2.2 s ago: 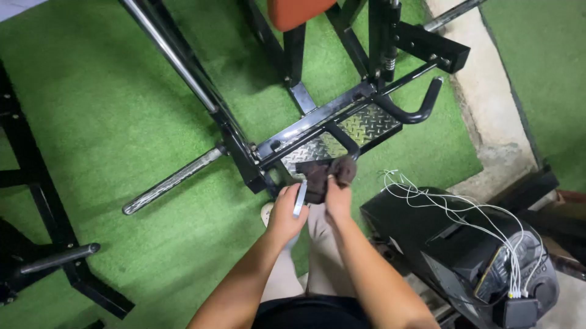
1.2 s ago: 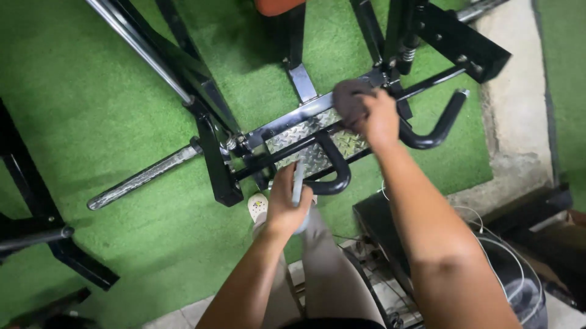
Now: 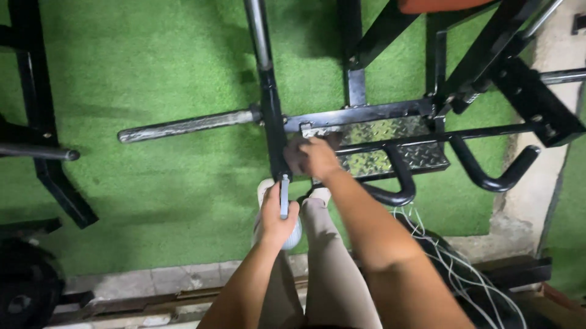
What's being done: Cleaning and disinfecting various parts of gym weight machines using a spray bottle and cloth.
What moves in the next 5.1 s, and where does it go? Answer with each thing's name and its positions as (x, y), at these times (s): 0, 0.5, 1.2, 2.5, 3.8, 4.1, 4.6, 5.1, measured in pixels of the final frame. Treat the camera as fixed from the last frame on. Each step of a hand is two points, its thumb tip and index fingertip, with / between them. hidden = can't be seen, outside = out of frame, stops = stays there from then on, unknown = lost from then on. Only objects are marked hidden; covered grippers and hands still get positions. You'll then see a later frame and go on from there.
dark brown cloth: (300, 152) (283, 173) (287, 206) outside (299, 159) (280, 148) (263, 100) (273, 125)
grey spray bottle: (287, 212) (247, 223) (237, 251) outside (189, 206) (221, 177) (236, 128) (232, 123)
left hand: (294, 202)/(280, 181) (254, 212)/(243, 189) (244, 241)/(230, 218) outside (199, 203)/(205, 173) (227, 178)/(234, 154) (241, 128)/(245, 108) (237, 125)/(242, 103)
right hand: (310, 163)/(311, 156) (276, 196)/(273, 188) (296, 201)/(303, 188) outside (275, 179)/(293, 162) (277, 176)/(287, 150) (266, 127)/(267, 98) (270, 156)/(276, 133)

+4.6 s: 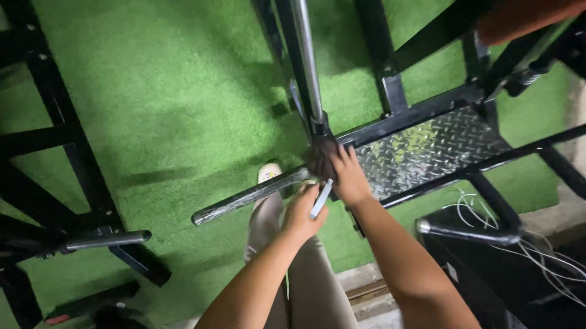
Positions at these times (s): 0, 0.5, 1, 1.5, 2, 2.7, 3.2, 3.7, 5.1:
dark brown cloth: (324, 157) (348, 188) (324, 145) (329, 192) (296, 167) (286, 180) (183, 221) (302, 180) (213, 197)
grey spray bottle: (318, 206) (314, 203) (305, 206) (288, 246) (253, 264) (184, 264) (173, 259) (218, 257) (187, 257)
left hand: (323, 205)/(321, 182) (319, 203)/(318, 180) (309, 207)/(305, 183) (295, 242)/(288, 221) (260, 264)/(253, 241) (191, 262)/(186, 241) (179, 256)/(171, 236) (226, 253)/(224, 231) (194, 257)/(187, 234)
right hand: (334, 183)/(329, 155) (355, 221)/(355, 198) (326, 162)/(335, 132) (332, 217)/(330, 188) (307, 183)/(303, 167) (293, 195)/(295, 175) (188, 239)/(180, 228) (280, 176)/(306, 172) (231, 208)/(228, 204)

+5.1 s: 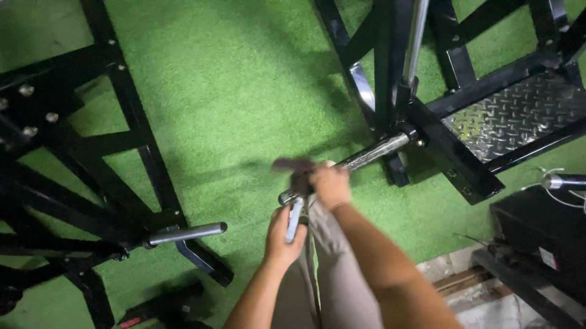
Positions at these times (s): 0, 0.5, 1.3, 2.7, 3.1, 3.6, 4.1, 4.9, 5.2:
dark brown cloth: (300, 174) (374, 139) (411, 94) hidden hidden hidden hidden hidden hidden
grey spray bottle: (294, 227) (356, 180) (321, 127) outside hidden hidden hidden hidden hidden
left hand: (301, 226)/(292, 203) (363, 176)/(359, 151) (327, 131)/(337, 110) unknown
right hand: (320, 184)/(315, 181) (386, 153)/(380, 140) (400, 114)/(401, 115) unknown

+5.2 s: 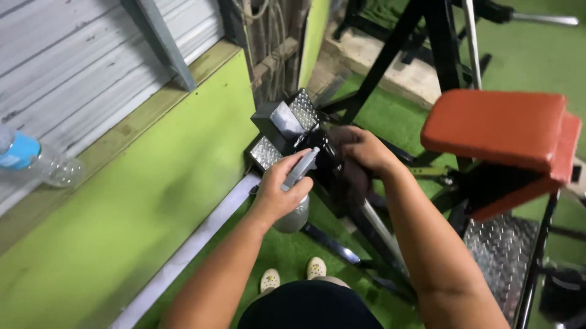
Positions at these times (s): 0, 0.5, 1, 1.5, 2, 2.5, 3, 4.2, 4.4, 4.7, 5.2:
dark brown cloth: (347, 169) (324, 124) (299, 149) (271, 111) (295, 106) (270, 144) (274, 118) (334, 222) (331, 234) (313, 181) (318, 193)
grey spray bottle: (293, 196) (291, 196) (266, 196) (211, 167) (222, 166) (207, 172) (188, 163) (247, 196) (253, 201) (255, 206) (264, 213)
left hand: (307, 178)/(308, 151) (300, 177)/(295, 152) (274, 174)/(271, 147) (223, 153)/(232, 131) (236, 154)/(247, 135) (219, 160)/(231, 141) (200, 151)/(209, 130) (261, 188)/(273, 171) (267, 193)/(278, 175) (268, 196)/(278, 178) (277, 204)/(287, 186)
right hand: (341, 145)/(334, 128) (329, 136)/(322, 116) (302, 157)/(291, 134) (268, 123)/(273, 84) (298, 94)/(315, 74) (268, 164)/(257, 130) (241, 116)/(250, 93) (324, 235)/(315, 215) (343, 241)/(351, 222) (303, 189)/(314, 172) (314, 199)/(325, 177)

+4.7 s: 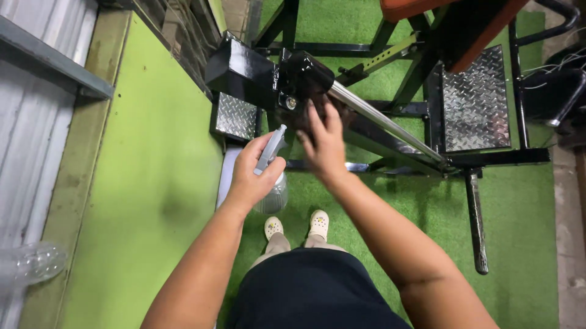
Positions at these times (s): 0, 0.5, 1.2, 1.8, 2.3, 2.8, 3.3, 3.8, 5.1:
dark brown cloth: (314, 117) (321, 127) (333, 136) (358, 143) (323, 124) (373, 142) (350, 82) (391, 135) (311, 118)
grey spray bottle: (272, 175) (285, 177) (287, 172) (306, 179) (306, 186) (322, 181) (325, 163) (326, 158) (376, 118)
left hand: (280, 159)/(277, 134) (292, 161)/(290, 137) (293, 156)/(290, 134) (310, 167)/(307, 149) (309, 172)/(303, 151) (325, 164)/(317, 144) (326, 146)/(318, 126) (332, 145)/(333, 123) (368, 103)/(345, 89)
right hand: (308, 131)/(310, 107) (320, 136)/(321, 107) (342, 125)/(343, 113) (353, 155)/(368, 130) (316, 136)/(318, 126) (373, 155)/(382, 134) (336, 110)/(343, 62) (390, 136)/(395, 117) (286, 97)/(277, 108)

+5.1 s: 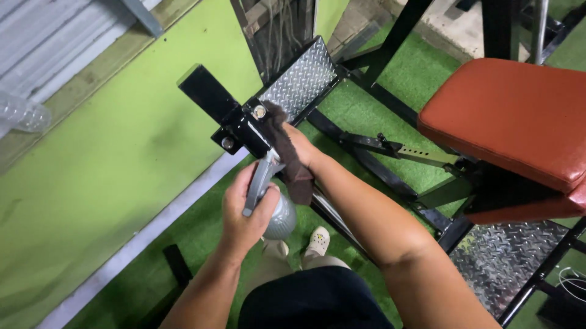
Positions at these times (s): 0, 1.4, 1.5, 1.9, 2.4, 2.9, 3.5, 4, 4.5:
dark brown cloth: (287, 157) (280, 167) (301, 184) (311, 196) (347, 233) (366, 251) (375, 259) (359, 244) (285, 211)
grey spray bottle: (272, 203) (235, 210) (232, 217) (235, 224) (254, 237) (291, 246) (318, 260) (280, 244) (242, 232)
left hand: (274, 187)/(269, 161) (243, 198)/(247, 175) (243, 205)/(248, 182) (247, 216)/(261, 198) (267, 232)/(283, 218) (301, 244)/(313, 231) (326, 258)/(336, 245) (290, 239)/(301, 224) (255, 221)/(264, 204)
right hand: (275, 127)/(266, 130) (287, 182)/(296, 152) (304, 201)/(314, 174) (301, 207)/(316, 181) (339, 241)/(353, 225) (358, 258)/(376, 242) (377, 261)/(385, 252) (375, 254)/(372, 235) (275, 228)/(292, 211)

